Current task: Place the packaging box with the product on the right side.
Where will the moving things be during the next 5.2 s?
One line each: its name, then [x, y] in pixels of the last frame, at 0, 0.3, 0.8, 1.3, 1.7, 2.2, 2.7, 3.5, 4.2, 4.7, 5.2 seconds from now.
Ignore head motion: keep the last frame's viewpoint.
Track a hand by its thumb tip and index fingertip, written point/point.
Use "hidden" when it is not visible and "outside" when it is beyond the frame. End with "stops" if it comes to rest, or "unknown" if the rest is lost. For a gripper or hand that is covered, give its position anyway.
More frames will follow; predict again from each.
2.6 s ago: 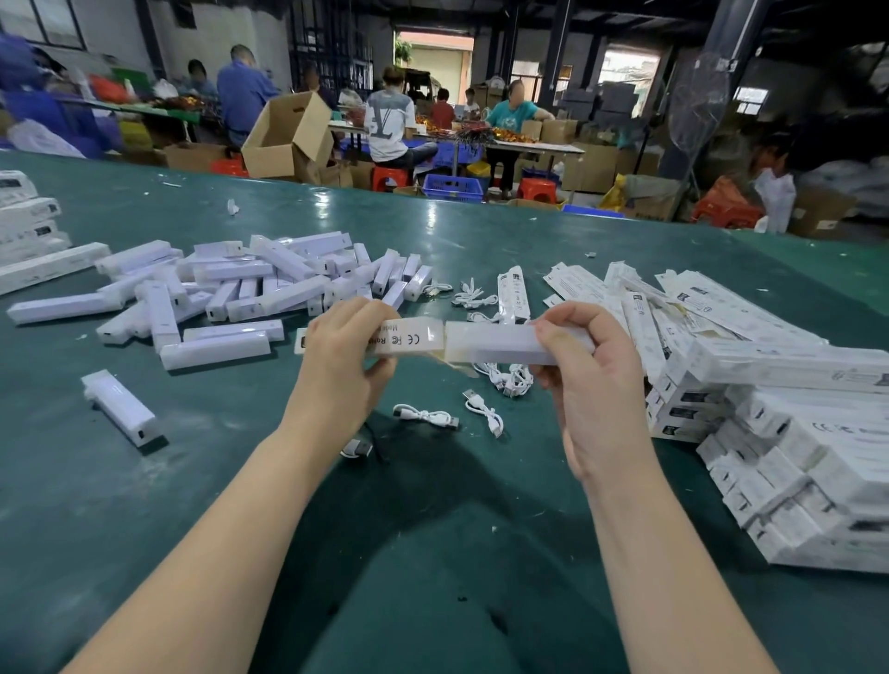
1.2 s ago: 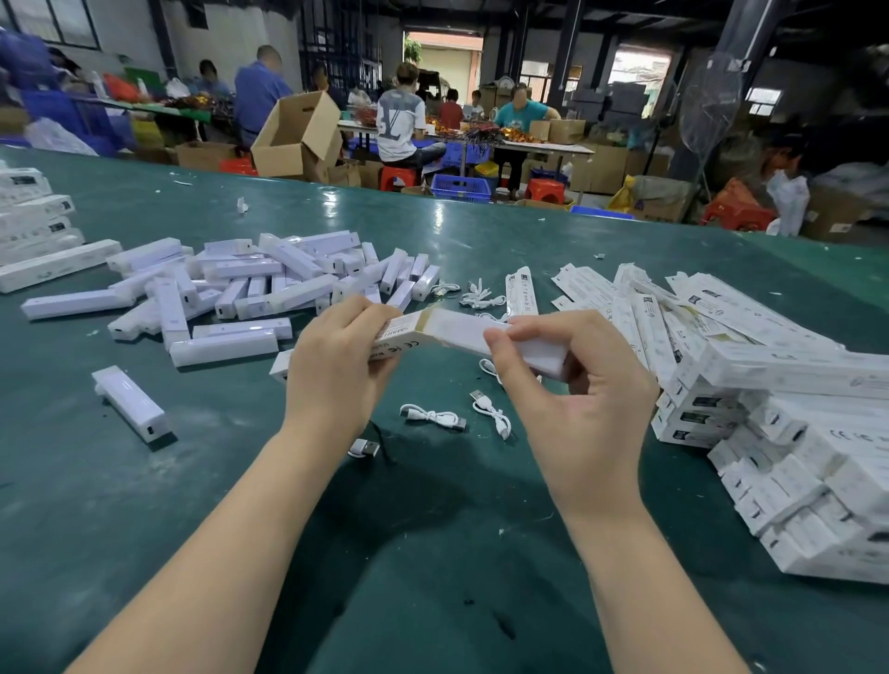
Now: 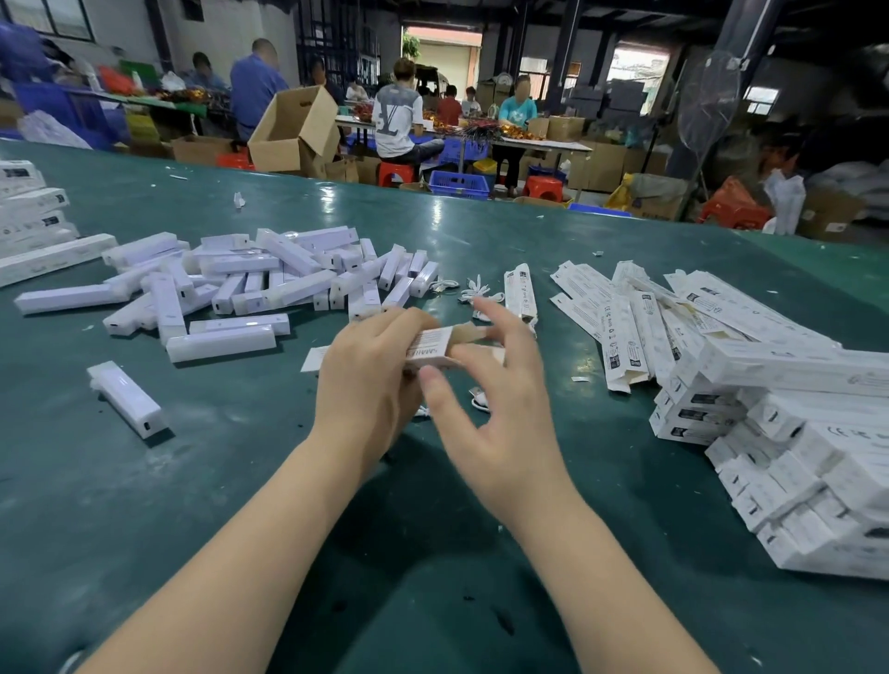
white printed packaging box: [410, 350] [381, 310] [380, 334] [393, 350] [402, 361] [396, 359] [401, 347] [410, 338] [443, 374] [483, 367] [486, 374]
coiled white USB cable: [421, 411] [421, 411] [446, 367] [464, 346] [456, 356] [469, 341] [472, 334] hidden hidden hidden hidden
left hand: [426, 356]/[429, 337] [395, 307]/[379, 319] [425, 316]/[419, 325] [462, 335]/[457, 342] [478, 335]/[459, 349] [455, 316]/[450, 327] [417, 343]/[398, 351] [443, 334]/[428, 347] [445, 318]/[476, 292] [487, 334]/[463, 282] [487, 334]/[493, 289]
right hand: [432, 371]/[425, 362] [458, 379]/[452, 340] [460, 371]/[450, 349] [478, 350]/[483, 328] [428, 373]/[481, 303] [458, 353]/[470, 319] [481, 342]/[472, 309] [476, 342]/[478, 294] [433, 384]/[454, 298] [492, 358]/[486, 279] [494, 332]/[508, 288]

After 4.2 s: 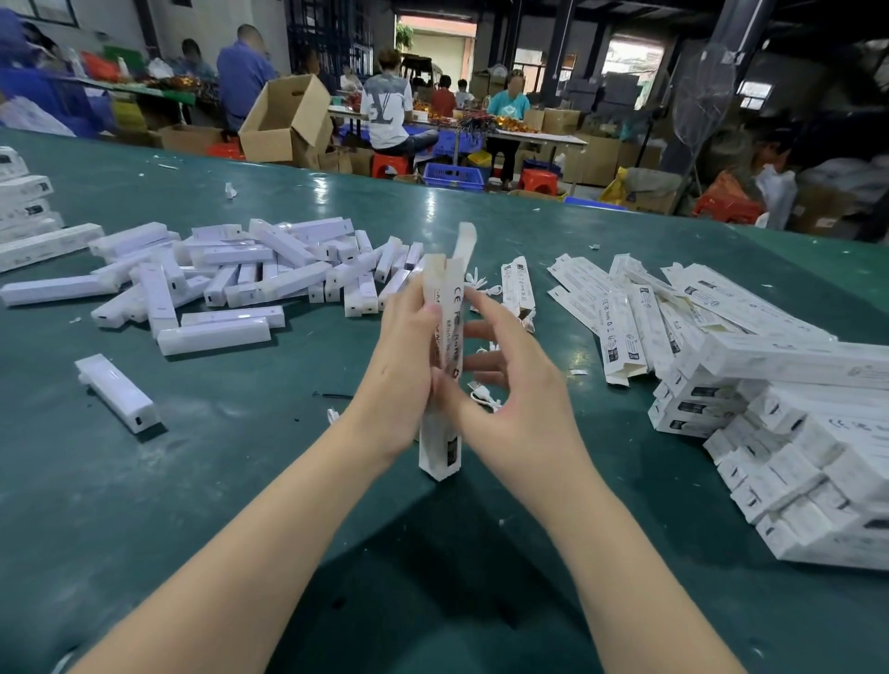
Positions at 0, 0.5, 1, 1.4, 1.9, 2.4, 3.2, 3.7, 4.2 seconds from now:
white printed packaging box: [443, 364] [483, 357] [487, 364] [489, 370] [482, 375] [476, 377] [472, 346] [756, 270] [861, 397]
left hand: [444, 307]/[475, 281] [487, 324]/[463, 269] [487, 324]/[493, 277] [487, 294]/[495, 286] [485, 299]/[494, 278] [466, 285]/[476, 273] [471, 302]/[470, 265] [439, 303]/[451, 258] [461, 338]/[486, 299]
right hand: [432, 375]/[453, 287] [492, 349]/[487, 267] [494, 321]/[509, 275] [498, 323]/[486, 293] [491, 313]/[495, 287] [471, 321]/[479, 297] [447, 406]/[471, 393] [626, 287]/[635, 294] [717, 317]/[713, 316]

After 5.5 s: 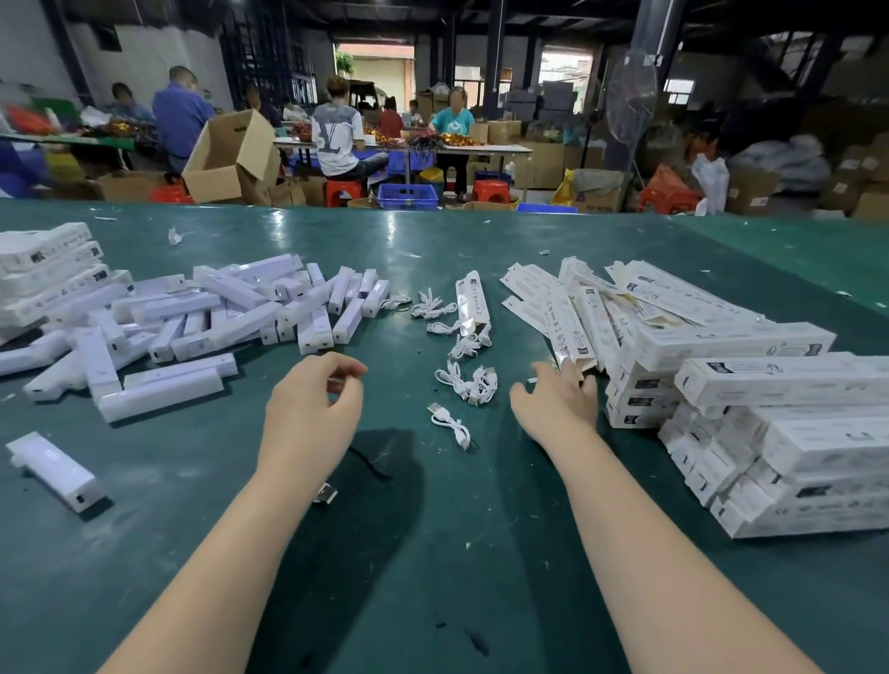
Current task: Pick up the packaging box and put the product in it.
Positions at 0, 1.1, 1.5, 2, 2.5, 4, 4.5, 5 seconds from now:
white printed packaging box: [567, 331] [513, 367] [386, 382] [343, 381] [319, 380] [320, 383] [331, 397] [380, 356]
left hand: [344, 377]/[369, 370] [361, 385]/[390, 387] [403, 339]/[414, 349] [345, 333]/[351, 345] [328, 340]/[319, 344] [336, 339]/[320, 347] [349, 352]/[324, 364] [292, 364]/[286, 351]
right hand: [518, 382]/[533, 364] [525, 408]/[532, 366] [395, 406]/[380, 398] [388, 424]/[390, 360] [387, 415]/[386, 417] [387, 417]/[382, 392] [361, 424]/[378, 380] [387, 407]/[387, 397]

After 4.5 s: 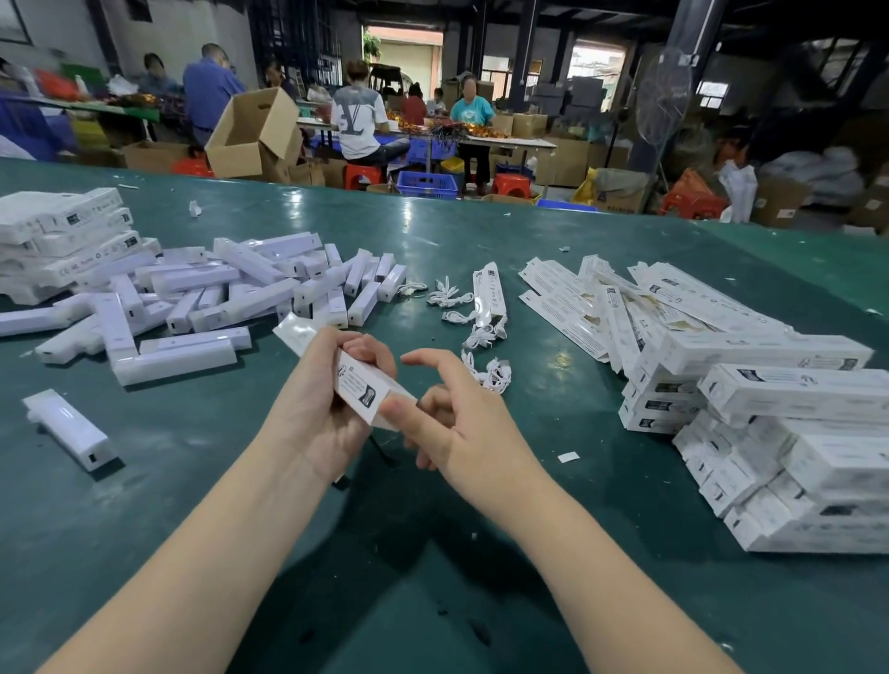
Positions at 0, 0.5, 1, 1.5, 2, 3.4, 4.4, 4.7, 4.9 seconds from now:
white printed packaging box: [347, 375] [398, 338] [357, 355] [425, 326] [446, 359] [489, 344] [523, 338] [515, 337] [504, 345]
white bar lamp: [175, 361] [175, 361] [215, 356] [333, 290] [291, 245] [339, 305] [366, 332] [356, 334] [356, 338]
left hand: [367, 332]/[341, 342] [307, 341]/[301, 327] [210, 368]/[218, 346] [341, 316]/[338, 305] [277, 271]/[277, 260] [329, 301]/[317, 287] [350, 331]/[355, 314] [330, 313]/[345, 319] [323, 308]/[335, 315]
right hand: [378, 405]/[395, 362] [401, 390]/[402, 380] [385, 400]/[385, 379] [435, 384]/[460, 369] [509, 404]/[485, 359] [545, 390]/[533, 345] [583, 367]/[579, 329] [585, 361]/[575, 321] [575, 374]/[560, 323]

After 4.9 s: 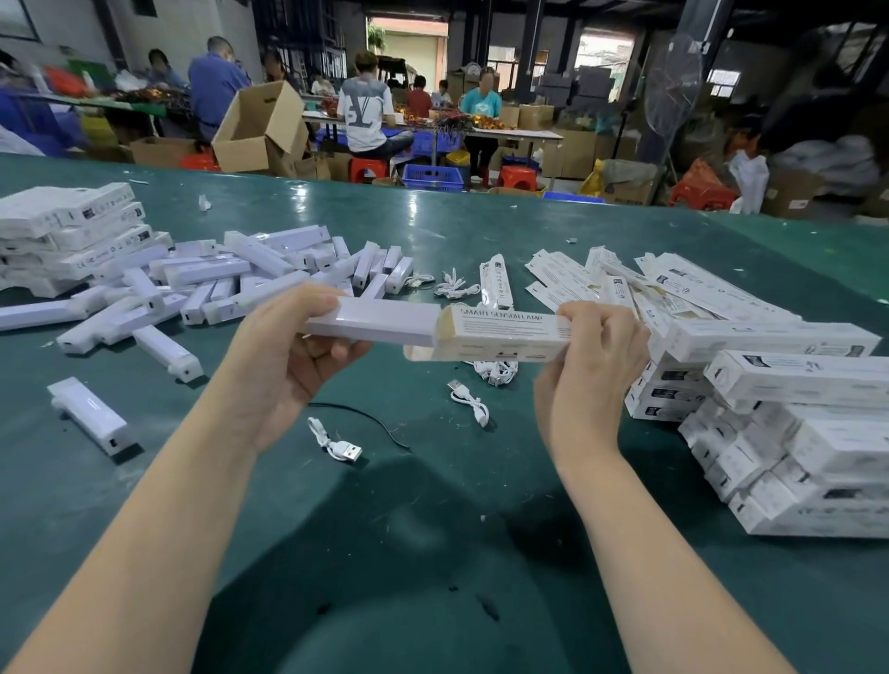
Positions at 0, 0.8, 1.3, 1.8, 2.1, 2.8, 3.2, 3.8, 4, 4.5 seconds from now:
white printed packaging box: [511, 333] [517, 327] [509, 336] [474, 331] [460, 327] [442, 321] [397, 323] [380, 309] [390, 309] [365, 336]
white bar lamp: [372, 321] [373, 313] [374, 320] [399, 309] hidden hidden hidden hidden hidden hidden
coiled white USB cable: [335, 442] [335, 442] [335, 442] [335, 442] [335, 442] [359, 320] [379, 392] [385, 385] [420, 385] [434, 430]
left hand: [336, 297]/[348, 303] [352, 297]/[355, 306] [349, 292]/[362, 309] [408, 318]/[418, 275] [371, 295]/[406, 300] [337, 288]/[346, 288] [420, 347]/[431, 354] [427, 333]/[424, 332] [419, 332]/[425, 335] [374, 311]/[401, 331]
right hand: [581, 362]/[567, 312] [574, 368]/[572, 317] [569, 371]/[553, 319] [527, 372]/[525, 331] [509, 370]/[503, 337] [467, 380]/[470, 365] [419, 390]/[396, 347] [393, 372]/[405, 371] [416, 376]/[441, 361] [434, 422]/[421, 404]

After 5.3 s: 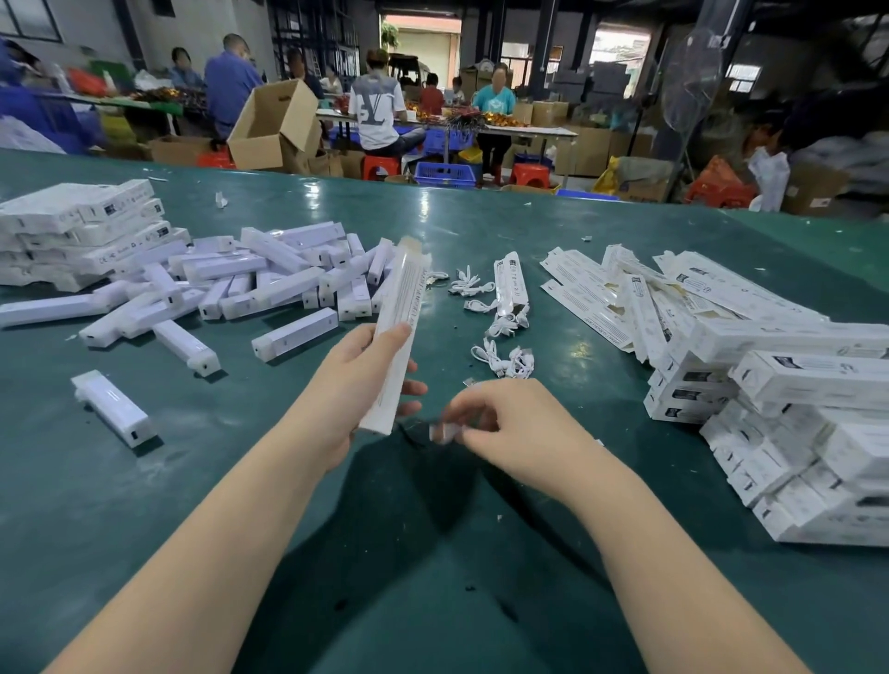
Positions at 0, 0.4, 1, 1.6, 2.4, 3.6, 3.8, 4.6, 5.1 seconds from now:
white printed packaging box: [394, 341] [414, 360] [386, 347] [390, 351] [461, 369] [453, 364] [447, 357] [441, 344] [457, 348]
coiled white USB cable: [447, 432] [456, 364] [440, 365] [444, 373] [542, 298] [515, 321] hidden hidden hidden
left hand: [406, 321]/[413, 332] [451, 363]/[456, 366] [447, 368]/[426, 362] [445, 365]/[429, 363] [467, 390]/[434, 400] [461, 390]/[421, 383] [457, 383]/[420, 377] [449, 363]/[412, 374] [460, 374]/[424, 370]
right hand: [453, 427]/[432, 425] [456, 375]/[445, 351] [457, 369]/[449, 331] [451, 385]/[445, 349] [540, 298]/[550, 281] [512, 332]/[516, 318] [499, 337]/[490, 332] [486, 330]/[491, 264] [513, 314]/[504, 304]

